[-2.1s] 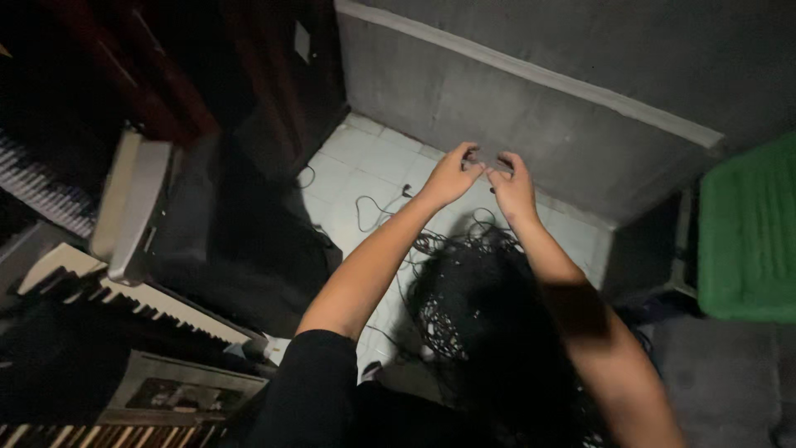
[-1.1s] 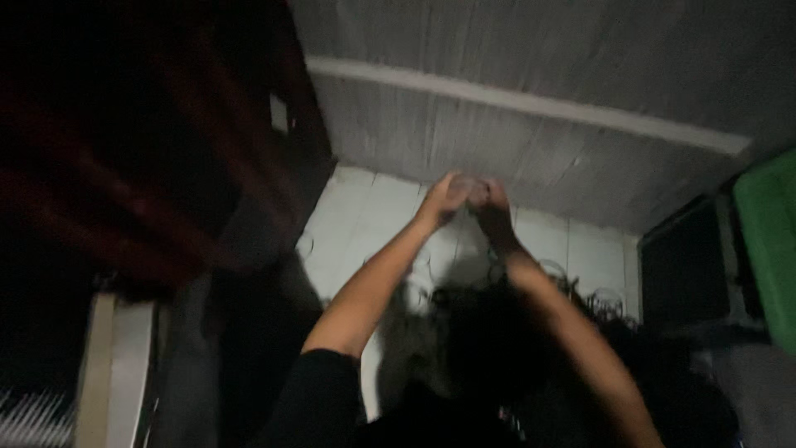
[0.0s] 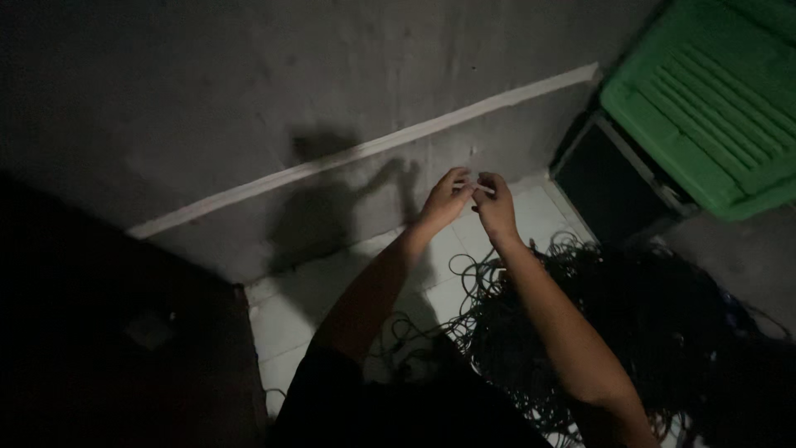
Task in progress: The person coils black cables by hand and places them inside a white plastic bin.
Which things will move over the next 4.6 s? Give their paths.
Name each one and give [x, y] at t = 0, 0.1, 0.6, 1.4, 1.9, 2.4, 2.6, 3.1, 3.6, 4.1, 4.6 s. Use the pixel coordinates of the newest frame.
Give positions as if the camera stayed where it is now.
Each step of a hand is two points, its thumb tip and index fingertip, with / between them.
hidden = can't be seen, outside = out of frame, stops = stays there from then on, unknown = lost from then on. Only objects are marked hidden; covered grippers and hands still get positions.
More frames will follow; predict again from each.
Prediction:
left hand: [472, 186]/[468, 170] [492, 181]/[488, 166] [578, 160]/[578, 149] [725, 228]/[731, 221] [773, 318]/[789, 319] [747, 406]/[767, 412] [733, 430]/[753, 436] [675, 430]/[691, 435] [587, 413]/[604, 419] [576, 400]/[585, 403] [601, 409]/[599, 405]
right hand: [475, 189]/[479, 176] [494, 184]/[501, 171] [579, 163]/[590, 154] [728, 227]/[744, 225] [781, 312]/outside [731, 424]/[751, 447] [716, 445]/outside outside [594, 426]/[615, 439] [578, 402]/[581, 407] [589, 416]/[600, 429]

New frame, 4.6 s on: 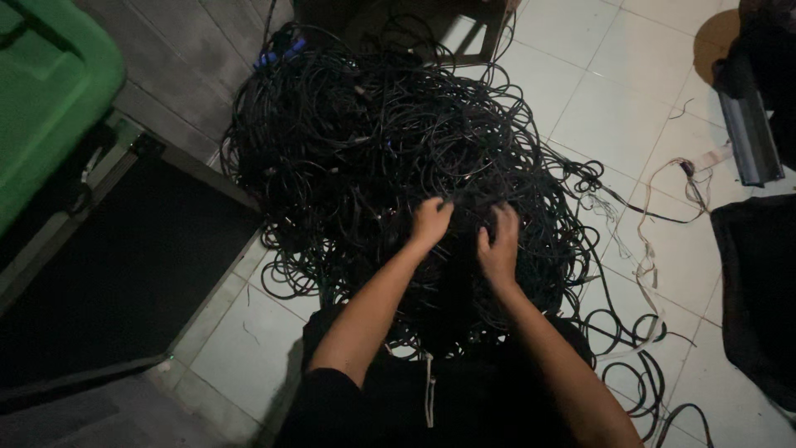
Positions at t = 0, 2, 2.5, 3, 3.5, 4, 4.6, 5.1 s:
black cable: [448, 203] [589, 15] [443, 15] [425, 43] outside outside outside outside
right hand: [485, 228]/[495, 210] [592, 124]/[589, 129] [417, 213]/[422, 162] [477, 169]/[477, 162] outside outside unknown

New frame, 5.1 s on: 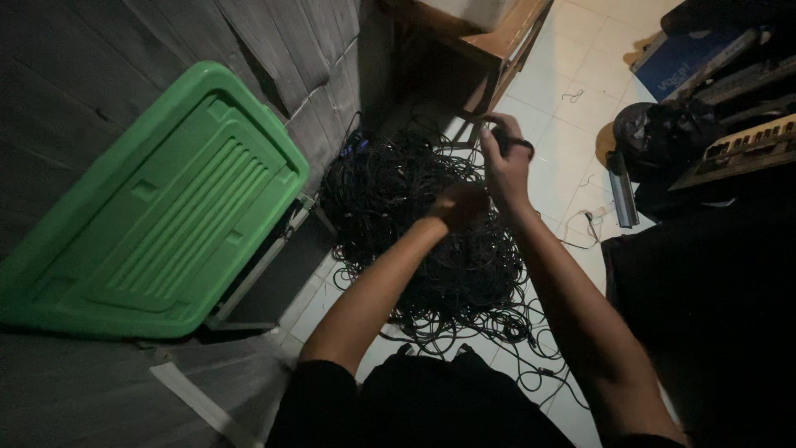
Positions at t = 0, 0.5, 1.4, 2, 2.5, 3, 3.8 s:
black cable: [510, 144] [509, 186] [492, 162] [520, 162] [557, 168] [538, 185] [512, 182]
left hand: [486, 210]/[486, 209] [456, 196]/[453, 192] [480, 210]/[475, 209] [422, 203]/[422, 200] [323, 171]/[318, 172] [299, 158]/[294, 160] [477, 214]/[487, 181]
right hand: [482, 131]/[481, 122] [467, 180]/[494, 209] [511, 131]/[478, 128] [485, 149]/[491, 150] [524, 152]/[528, 159] [500, 224]/[515, 203] [478, 207]/[472, 201]

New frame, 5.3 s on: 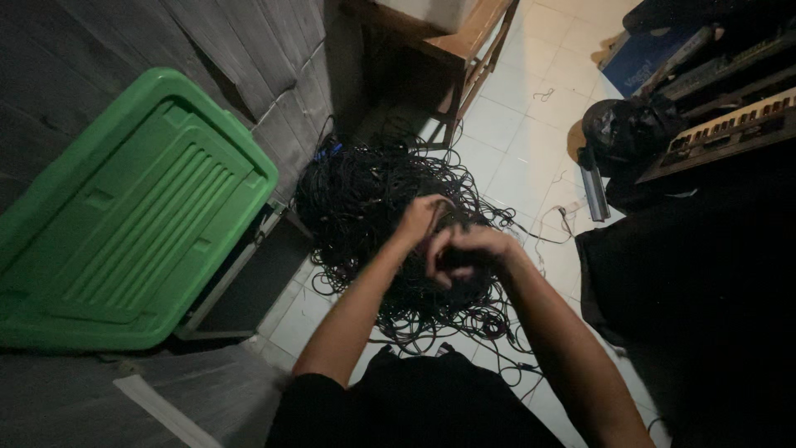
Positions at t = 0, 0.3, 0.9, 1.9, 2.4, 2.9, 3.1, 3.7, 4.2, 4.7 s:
black cable: [458, 249] [482, 183] [499, 198] [483, 229] [504, 198] [526, 185] [527, 187] [527, 188] [454, 249] [449, 275]
left hand: [445, 205]/[449, 203] [473, 230]/[476, 232] [473, 221]/[454, 229] [468, 215]/[473, 222] [454, 215]/[450, 219] [437, 199]/[425, 212] [432, 197]/[419, 213] [448, 237]/[439, 233] [458, 199]/[447, 219] [447, 201]/[440, 228]
right hand: [456, 238]/[434, 270] [485, 153]/[466, 159] [465, 196]/[470, 195] [505, 196]/[465, 226] [533, 161]/[509, 156] [557, 152]/[531, 148] [557, 150]/[530, 149] [542, 144]/[516, 156] [459, 208]/[431, 255] [444, 259]/[426, 283]

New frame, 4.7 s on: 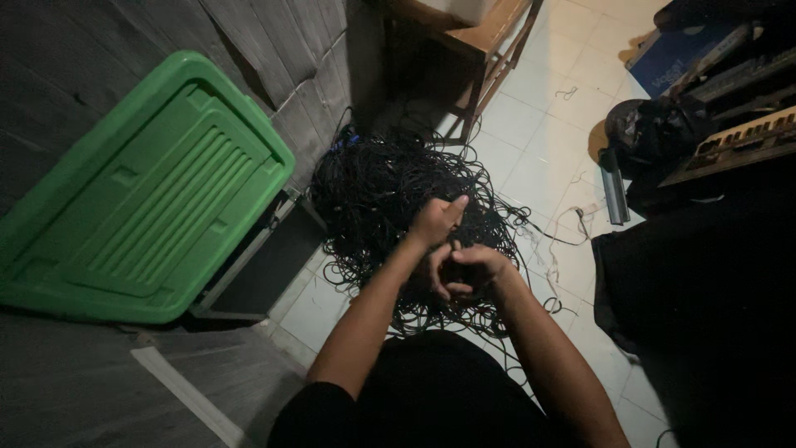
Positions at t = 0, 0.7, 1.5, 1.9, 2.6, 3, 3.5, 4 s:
black cable: [463, 273] [523, 192] [472, 254] [476, 261] [553, 175] [486, 234] [467, 255] [487, 212]
left hand: [463, 199]/[455, 226] [467, 221]/[466, 233] [473, 182]/[460, 205] [470, 185]/[464, 210] [471, 202]/[462, 229] [463, 191]/[458, 210] [462, 189]/[456, 212] [469, 195]/[485, 201]
right hand: [459, 256]/[439, 279] [508, 166]/[492, 171] [464, 223]/[448, 253] [487, 245]/[460, 272] [528, 147]/[520, 151] [470, 200]/[453, 223] [484, 206]/[456, 270] [521, 168]/[462, 200]

